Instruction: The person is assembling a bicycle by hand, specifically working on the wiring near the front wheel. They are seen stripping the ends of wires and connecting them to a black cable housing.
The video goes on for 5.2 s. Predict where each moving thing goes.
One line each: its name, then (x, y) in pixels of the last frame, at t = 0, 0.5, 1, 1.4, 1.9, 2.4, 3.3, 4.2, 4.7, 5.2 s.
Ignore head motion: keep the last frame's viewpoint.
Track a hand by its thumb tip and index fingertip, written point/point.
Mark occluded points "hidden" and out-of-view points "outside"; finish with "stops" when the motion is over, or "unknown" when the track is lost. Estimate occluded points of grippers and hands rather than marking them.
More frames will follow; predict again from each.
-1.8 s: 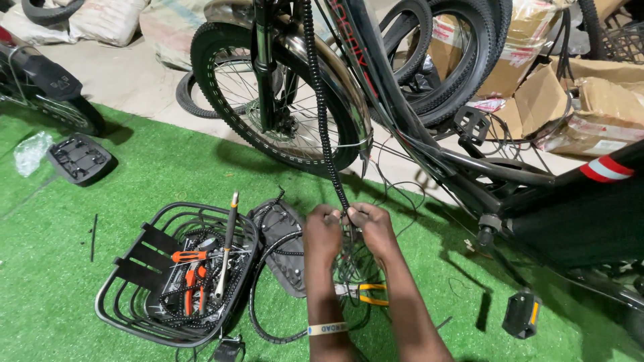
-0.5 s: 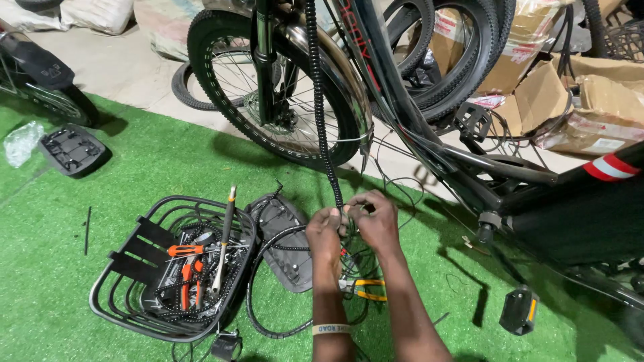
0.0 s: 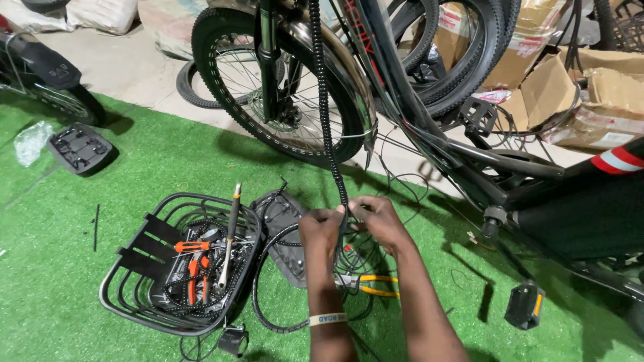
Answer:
left hand: (340, 208)/(335, 215) (337, 208)/(341, 211) (341, 206)/(342, 208) (339, 210)/(339, 205) (350, 210)/(356, 206) (340, 214)/(335, 208) (341, 213)/(348, 209) (349, 209)/(351, 206) (349, 210)/(340, 208) (344, 206)/(350, 210)
right hand: (349, 204)/(345, 205) (347, 207)/(348, 204) (355, 200)/(354, 197) (347, 211)/(346, 202) (364, 205)/(365, 200) (345, 206)/(345, 202) (351, 208)/(351, 203) (363, 209)/(362, 203) (356, 212)/(349, 206) (354, 205)/(355, 204)

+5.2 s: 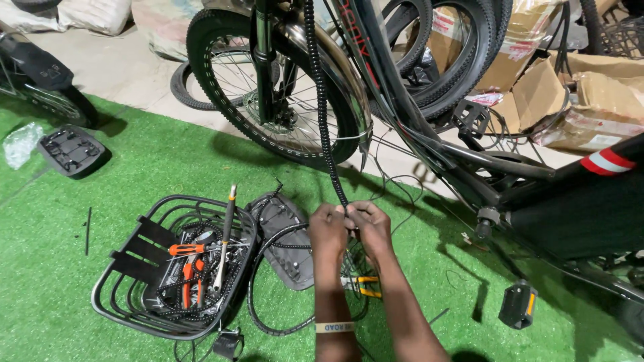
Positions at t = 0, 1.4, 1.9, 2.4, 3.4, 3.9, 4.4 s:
black spiral-wrapped cable bundle: (332, 169) (335, 177) (334, 180) (332, 180) (332, 180) (338, 180) (335, 184)
left hand: (339, 208)/(345, 212) (340, 214)/(344, 209) (335, 219)/(339, 214) (338, 216)/(337, 215) (340, 220)/(342, 220) (352, 219)/(342, 212) (342, 226)/(338, 214)
right hand: (350, 207)/(350, 206) (353, 215)/(349, 207) (349, 219)/(347, 213) (343, 215)/(341, 212) (346, 211)/(348, 207) (351, 212)/(350, 209) (349, 220)/(348, 217)

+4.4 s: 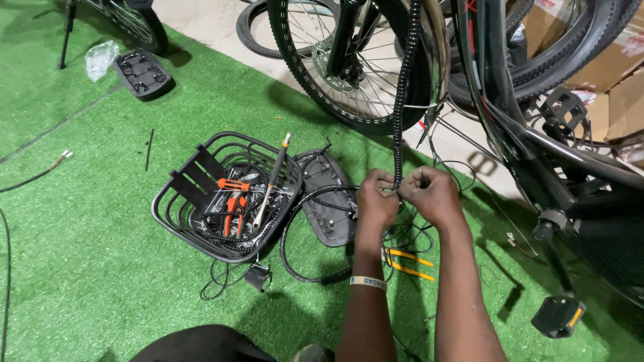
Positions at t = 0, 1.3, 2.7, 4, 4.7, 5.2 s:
left hand: (393, 193)/(392, 180) (397, 176)/(397, 182) (400, 188)/(402, 185) (398, 191)/(409, 184) (399, 188)/(402, 183) (401, 190)/(400, 187)
right hand: (404, 188)/(404, 184) (408, 178)/(407, 176) (409, 187)/(415, 178) (409, 183)/(411, 176) (416, 189)/(418, 185) (409, 195)/(407, 183)

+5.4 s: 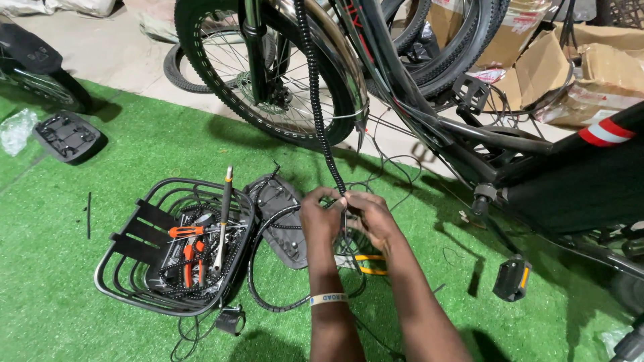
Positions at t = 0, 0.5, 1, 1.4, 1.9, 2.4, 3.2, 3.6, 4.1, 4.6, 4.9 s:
black spiral-wrapped cable bundle: (329, 160) (330, 159) (338, 158) (344, 159) (337, 161) (330, 160) (333, 164) (338, 164) (337, 163) stops
right hand: (349, 197)/(344, 194) (348, 196)/(350, 192) (351, 193)/(350, 189) (365, 192)/(362, 185) (351, 202)/(351, 197) (348, 191)/(345, 194) (352, 200)/(347, 195) (351, 200)/(353, 195) (348, 201)/(345, 200) (350, 196)/(357, 191) (344, 195)/(348, 192)

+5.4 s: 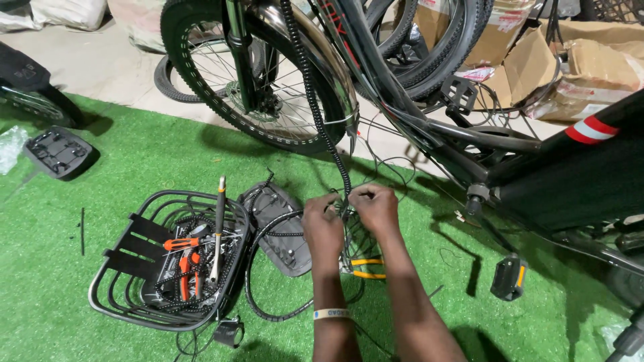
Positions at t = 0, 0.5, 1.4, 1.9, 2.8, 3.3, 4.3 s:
black spiral-wrapped cable bundle: (338, 162) (337, 166) (332, 169) (331, 167) (335, 168) (336, 168) (319, 170)
right hand: (350, 194)/(350, 191) (353, 207)/(352, 204) (346, 210)/(342, 203) (344, 203)/(343, 200) (351, 204)/(348, 201) (358, 200)/(354, 195) (332, 210)/(337, 201)

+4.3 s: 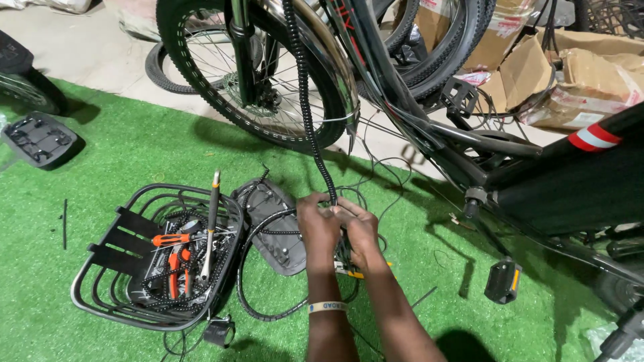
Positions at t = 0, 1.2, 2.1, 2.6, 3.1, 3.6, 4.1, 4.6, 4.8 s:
black spiral-wrapped cable bundle: (322, 168) (335, 163) (344, 166) (345, 169) (338, 166) (341, 164) (343, 167) (339, 169) (336, 171)
left hand: (335, 211)/(330, 200) (341, 210)/(350, 203) (346, 209)/(347, 201) (352, 211)/(352, 206) (345, 211)/(342, 208) (346, 206)/(348, 201) (350, 212)/(343, 199) (338, 213)/(342, 200) (337, 212)/(341, 202)
right hand: (335, 209)/(340, 200) (339, 203)/(343, 198) (359, 203)/(359, 200) (357, 206)/(359, 199) (347, 201)/(343, 201) (350, 197)/(352, 199) (357, 201)/(355, 198) (354, 204)/(355, 199) (350, 206)/(351, 199)

